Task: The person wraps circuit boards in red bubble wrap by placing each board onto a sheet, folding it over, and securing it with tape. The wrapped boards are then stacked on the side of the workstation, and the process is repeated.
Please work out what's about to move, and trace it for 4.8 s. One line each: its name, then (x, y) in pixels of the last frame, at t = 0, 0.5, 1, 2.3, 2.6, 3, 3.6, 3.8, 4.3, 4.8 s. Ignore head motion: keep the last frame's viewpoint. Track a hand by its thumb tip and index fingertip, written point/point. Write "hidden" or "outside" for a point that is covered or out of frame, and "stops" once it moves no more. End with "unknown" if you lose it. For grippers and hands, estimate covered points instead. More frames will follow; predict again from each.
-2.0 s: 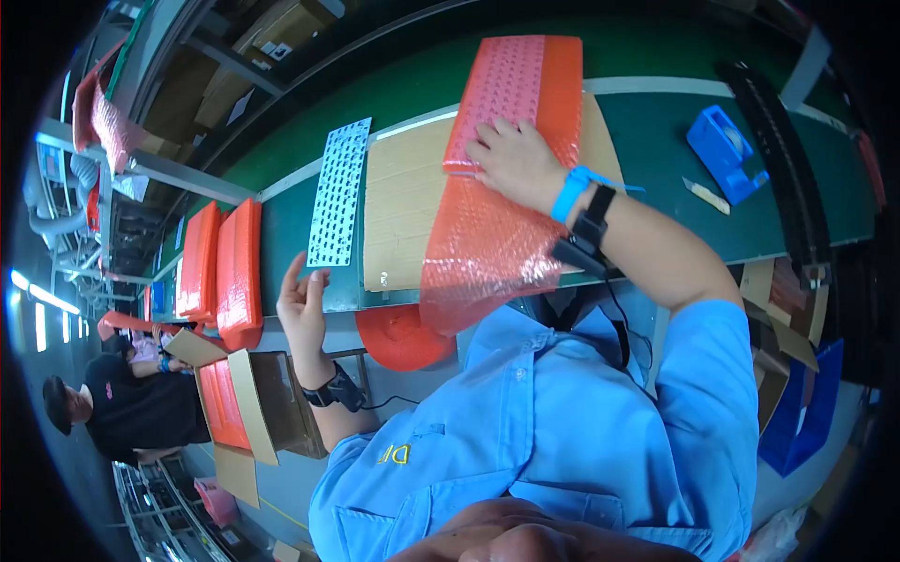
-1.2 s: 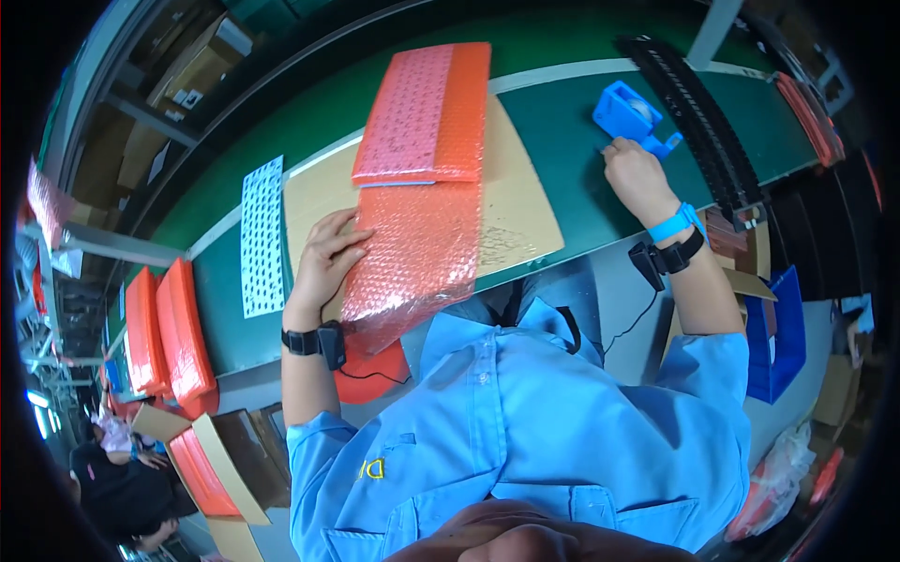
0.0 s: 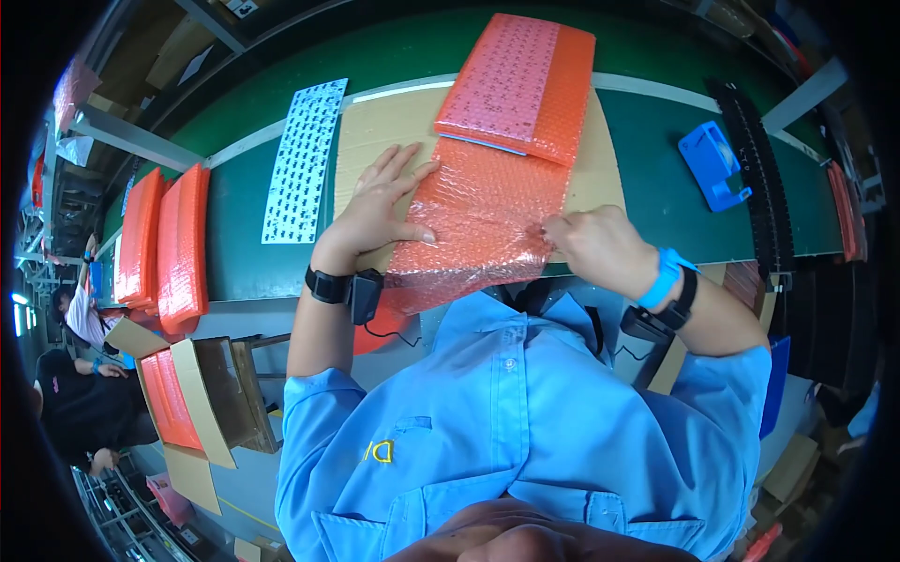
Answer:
red bubble-wrapped bundle of boards: (516, 89) (516, 89) (526, 86) (515, 118) (499, 158) (498, 164) (504, 153) stops
red bubble wrap sheet: (467, 246) (487, 250) (482, 245) (407, 324) hidden hidden hidden hidden hidden hidden
utility knife with pale handle: (543, 232) (620, 208) (681, 191) stops
left hand: (433, 242)/(438, 163) (443, 226)/(410, 215) (436, 221)/(421, 228) (431, 240)/(434, 239) (433, 285)/(432, 287) (484, 290)/(492, 267) (497, 249)/(510, 228) stops
right hand: (567, 240)/(558, 234) (642, 192)/(650, 153) (439, 140)/(436, 109) (539, 252)/(528, 217) (564, 270)/(564, 267) (547, 222)/(562, 232) (768, 161)/(768, 164) (747, 160)/(742, 182) (780, 201)/(769, 213) (753, 201)/(754, 217)

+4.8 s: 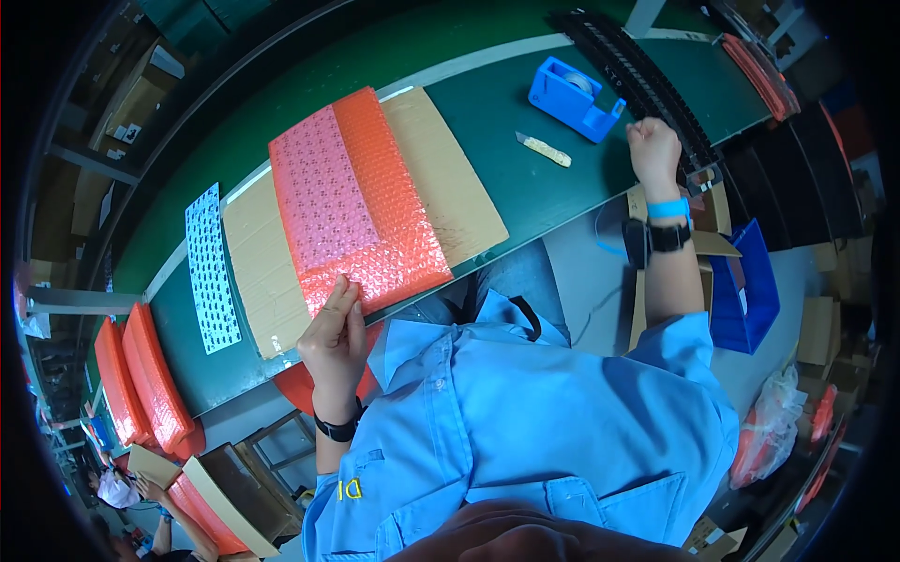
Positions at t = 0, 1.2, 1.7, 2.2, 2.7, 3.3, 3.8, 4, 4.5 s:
red bubble-wrapped bundle of boards: (356, 204) (357, 210) (361, 213) (365, 201) (396, 277) (393, 300) (398, 298) (387, 303) (364, 332)
left hand: (350, 304)/(351, 285) (333, 330)/(340, 301) (341, 332)/(341, 309) (340, 359)/(285, 329) (283, 420)/(255, 395) (304, 371)/(286, 356) (305, 369)/(289, 354) (311, 372)/(290, 351) (272, 468)/(275, 414)
right hand: (637, 125)/(643, 143) (348, 276)/(351, 242) (292, 153)/(295, 109) (210, 155)/(243, 86) (467, 241)/(484, 133) (447, 278)/(472, 224) (460, 272)/(465, 268) (448, 277)/(451, 261) (348, 297)/(334, 220)

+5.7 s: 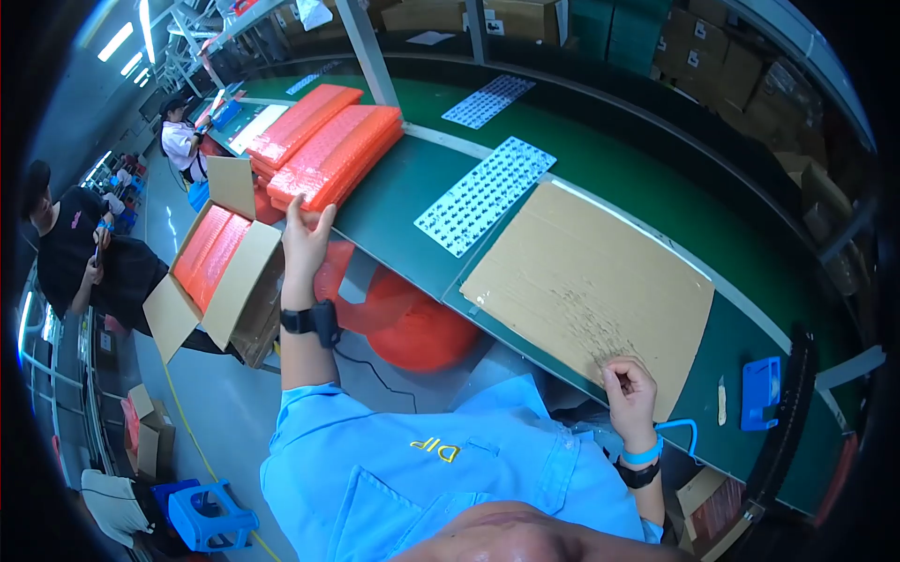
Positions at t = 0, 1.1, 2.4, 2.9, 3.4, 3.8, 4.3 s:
red bubble wrap sheet: (335, 274) (519, 347) (604, 306) (621, 296) (642, 307) (604, 305) (709, 351)
white keyboard circuit board: (488, 101) (488, 101) (488, 101) (602, 121) (690, 198) (700, 324) (644, 302)
left hand: (338, 209)/(312, 195) (430, 300)/(430, 294) (538, 229)/(525, 223) (611, 159)/(581, 120) (666, 224)/(659, 182) (666, 246)/(661, 224) (695, 246)/(700, 260)
right hand: (606, 373)/(607, 373) (745, 293)/(743, 284) (640, 341)/(657, 319) (634, 346)/(651, 325) (666, 344)/(678, 325) (697, 346)/(690, 333) (648, 372)/(632, 378)

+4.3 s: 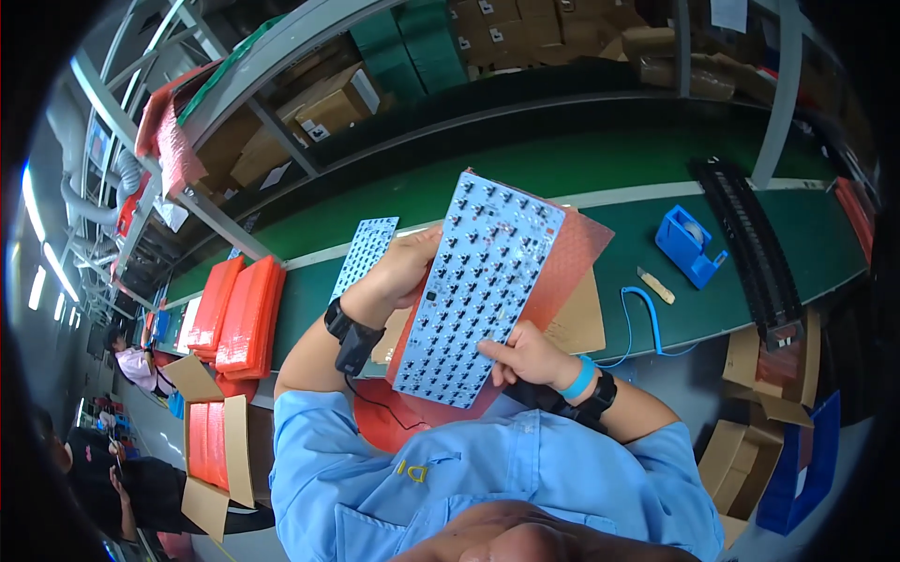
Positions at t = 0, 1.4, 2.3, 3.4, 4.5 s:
red bubble wrap sheet: (548, 281) (496, 348) (404, 357) (449, 347) (475, 296)
white keyboard circuit board: (475, 288) (474, 291) (602, 172) (511, 278) (519, 267)
left hand: (444, 227)/(470, 227) (427, 287)/(452, 261) (376, 406)/(377, 401) (412, 419)/(420, 420) (344, 261)/(337, 256)
right hand: (481, 343)/(477, 355) (534, 290)/(538, 265) (596, 106)/(582, 93) (436, 366)/(438, 331) (470, 358)/(453, 328)

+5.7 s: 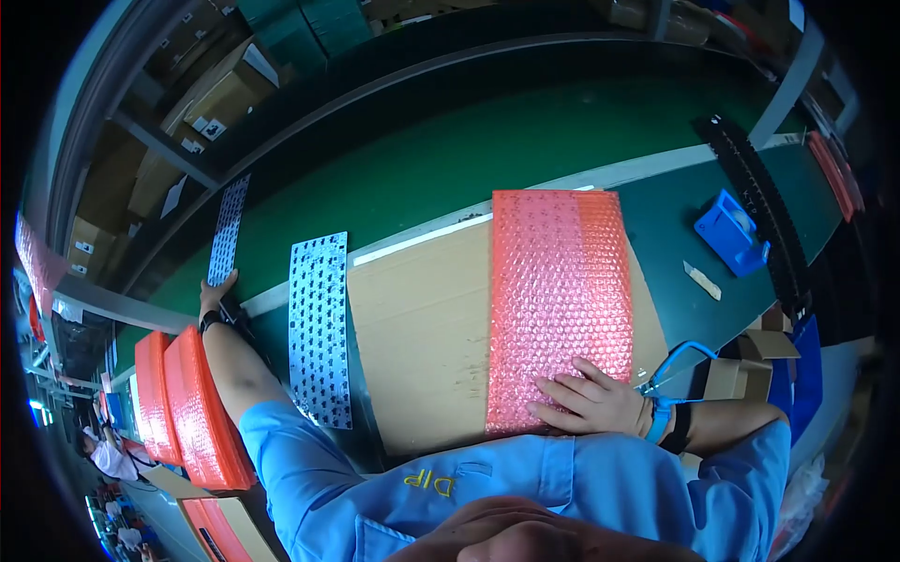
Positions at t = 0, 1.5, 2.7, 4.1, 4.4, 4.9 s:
red bubble wrap sheet: (560, 309) (579, 397) (589, 467) (592, 503) (536, 531) (558, 480)
white keyboard circuit board: (228, 229) (684, 526) (548, 375) (579, 413) (725, 298) (620, 378)
left hand: (235, 270)/(202, 276) (531, 489)/(512, 472) (497, 477)/(481, 468) (503, 496)/(490, 478) (490, 525)/(484, 511) (513, 519)/(523, 502)
right hand: (555, 426)/(536, 401) (625, 452)/(610, 416) (577, 283)/(573, 243) (677, 399)/(635, 319) unknown

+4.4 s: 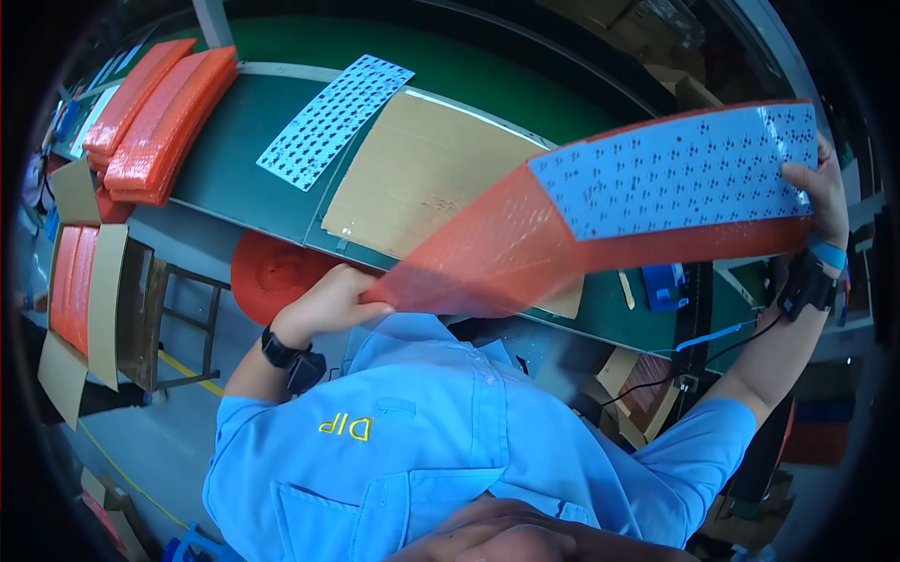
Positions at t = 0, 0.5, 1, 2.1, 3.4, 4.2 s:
red bubble wrap sheet: (492, 253) (507, 251) (495, 244) (556, 227) (504, 258) (520, 274)
white keyboard circuit board: (675, 171) (598, 182) (511, 198) (575, 189) hidden hidden
white keyboard circuit board: (335, 119) (335, 119) (335, 119) (359, 83) (601, 156) (513, 213)
left hand: (388, 309)/(389, 293) (418, 310)/(438, 295) (379, 335)/(404, 328) (331, 142)/(310, 108) (457, 257)/(452, 216) (446, 255)/(443, 219)
right hand: (781, 167)/(773, 130) (575, 190)/(570, 171) (459, 270)/(477, 235) (493, 267)/(515, 229) (615, 185)/(603, 177) (562, 159)/(579, 144)

